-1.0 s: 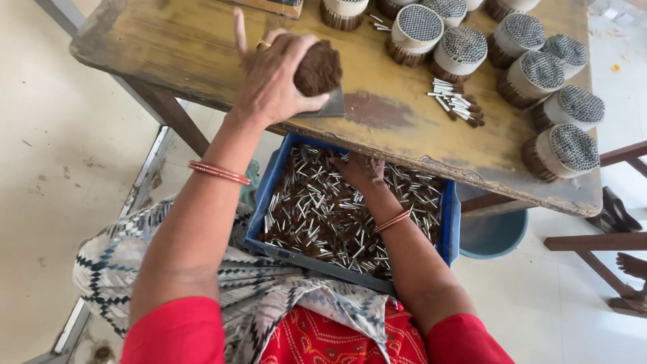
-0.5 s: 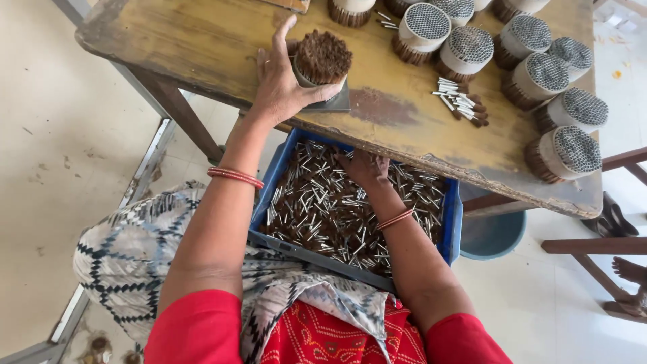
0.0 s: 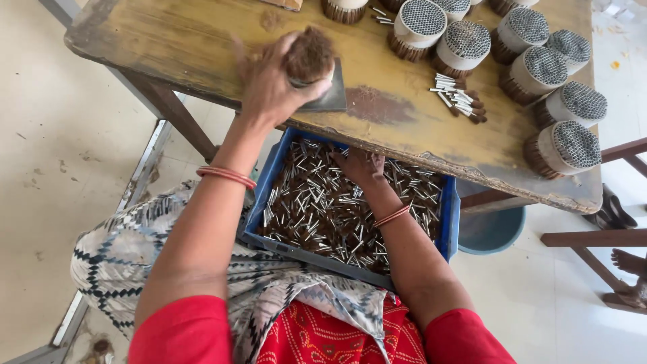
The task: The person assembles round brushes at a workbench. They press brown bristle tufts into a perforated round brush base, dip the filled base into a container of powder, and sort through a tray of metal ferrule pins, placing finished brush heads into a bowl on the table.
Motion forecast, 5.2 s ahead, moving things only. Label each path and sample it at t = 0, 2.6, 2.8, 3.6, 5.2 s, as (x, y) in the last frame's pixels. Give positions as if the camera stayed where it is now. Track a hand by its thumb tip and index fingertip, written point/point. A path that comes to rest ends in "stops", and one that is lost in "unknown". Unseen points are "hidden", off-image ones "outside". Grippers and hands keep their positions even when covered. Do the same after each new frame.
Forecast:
left hand: (329, 75)/(294, 7) (338, 75)/(304, 24) (334, 92)/(295, 24) unknown

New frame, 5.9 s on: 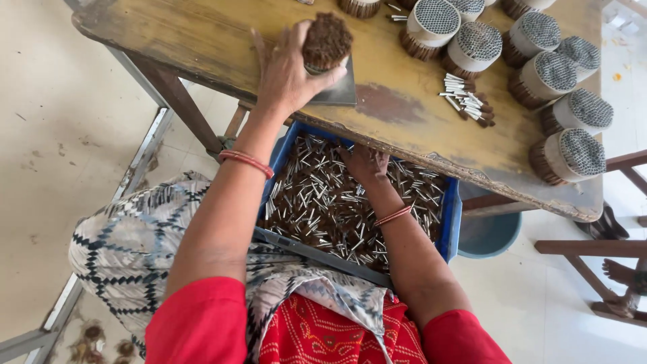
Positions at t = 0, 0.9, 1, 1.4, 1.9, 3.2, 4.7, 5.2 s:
round bundle of brown bristle tufts in a white ring: (327, 44) (350, 36) (344, 41) (325, 55) (324, 50) hidden (332, 14) (331, 64)
left hand: (346, 76)/(311, 23) (360, 80)/outside unknown

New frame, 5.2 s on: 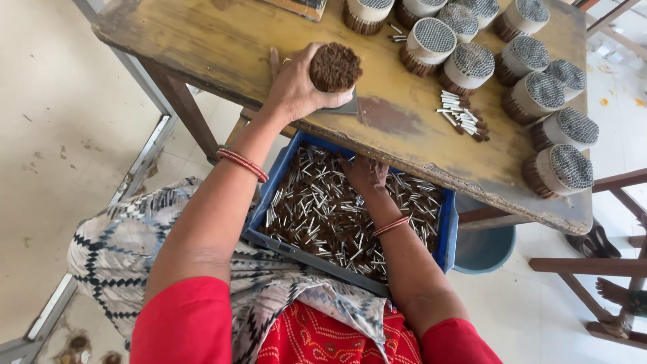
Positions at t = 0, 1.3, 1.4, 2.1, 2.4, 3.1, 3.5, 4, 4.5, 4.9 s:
round bundle of brown bristle tufts in a white ring: (335, 71) (327, 60) (326, 68) (326, 78) (345, 34) (346, 49) (328, 56) (331, 54) (341, 69) (327, 57)
left hand: (351, 97)/(329, 39) (342, 94)/(309, 32) (343, 103)/(311, 36) (343, 105)/(311, 41) (362, 82)/(340, 15) (360, 93)/(336, 23) (345, 95)/(308, 33) (355, 72)/(320, 11) (356, 105)/(336, 38) (345, 90)/(311, 36)

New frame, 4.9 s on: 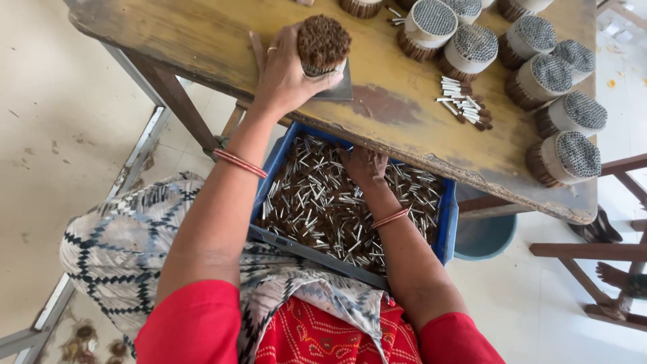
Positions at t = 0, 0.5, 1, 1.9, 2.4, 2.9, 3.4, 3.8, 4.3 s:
round bundle of brown bristle tufts in a white ring: (322, 45) (327, 28) (333, 58) (328, 9) (326, 52) (322, 38) (322, 39) (331, 57) (312, 39)
left hand: (341, 80)/(305, 23) (349, 66)/(322, 1) (347, 97)/(323, 33) (332, 13)/outside (340, 93)/(315, 28) (340, 84)/(303, 16) (345, 67)/(306, 8) (346, 97)/(320, 31) (334, 71)/(297, 26)

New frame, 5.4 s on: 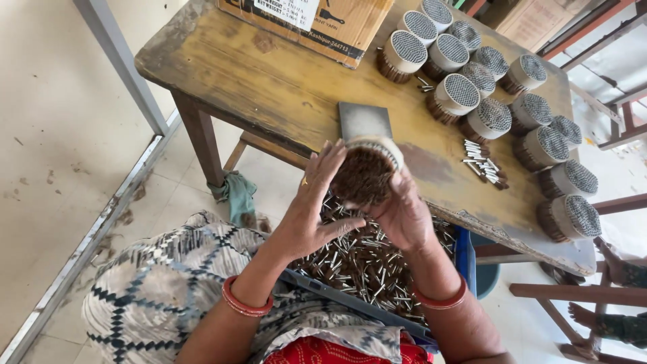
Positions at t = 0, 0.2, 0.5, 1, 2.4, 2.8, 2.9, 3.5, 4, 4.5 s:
round bundle of brown bristle tufts in a white ring: (366, 172) (405, 98) (387, 81) (398, 89) stops
white ring with printed lining: hidden hidden hidden hidden hidden hidden hidden (303, 46) (314, 47) (428, 147)
off-white cardboard ring: hidden hidden hidden hidden hidden hidden hidden (260, 16) (269, 48) (269, 48)
white cardboard ring: hidden hidden hidden hidden hidden hidden hidden (325, 64) (339, 75) (339, 75)
left hand: (364, 222)/(342, 152) (367, 237)/(371, 209) (369, 288)/(376, 276) (367, 295)/(379, 279) (367, 298)/(379, 278) (366, 298)/(375, 277) (367, 297)/(376, 275) (371, 292)/(379, 270) (369, 292)/(374, 269) (365, 285)/(369, 263)
right hand: (401, 174)/(377, 141) (405, 106)/(416, 71) (382, 98)/(392, 61) outside outside outside outside (299, 29)/(289, 13) (308, 35)/(300, 21) (422, 133)/(417, 126)

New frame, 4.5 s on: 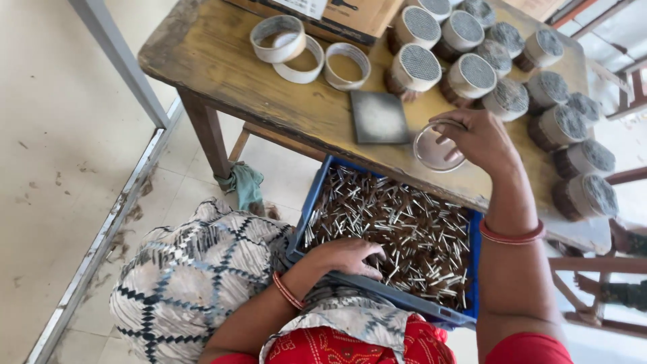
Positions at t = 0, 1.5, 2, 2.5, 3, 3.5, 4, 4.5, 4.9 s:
white ring with printed lining: (441, 145) (465, 158) stops
handful of metal ferrules with brown bristles: hidden (422, 218) (407, 217) (398, 229) (397, 223) (396, 207) (395, 224) (398, 224) (410, 216)
left hand: (379, 283)/(381, 261) (414, 264)/(395, 211) (389, 238)/(383, 220) (403, 219)/(400, 222) (400, 233)/(395, 215) (399, 221)/(396, 211) (404, 203)/(400, 206) (405, 219)/(397, 218) (404, 228)/(402, 206)
right hand: (435, 130)/(429, 123) (427, 236)/(425, 228) (436, 238)/(445, 218) (417, 222)/(417, 213) (407, 222)/(406, 212) (414, 215)/(417, 202) (410, 227)/(413, 214) (423, 217)/(423, 209) (418, 224)/(424, 204)

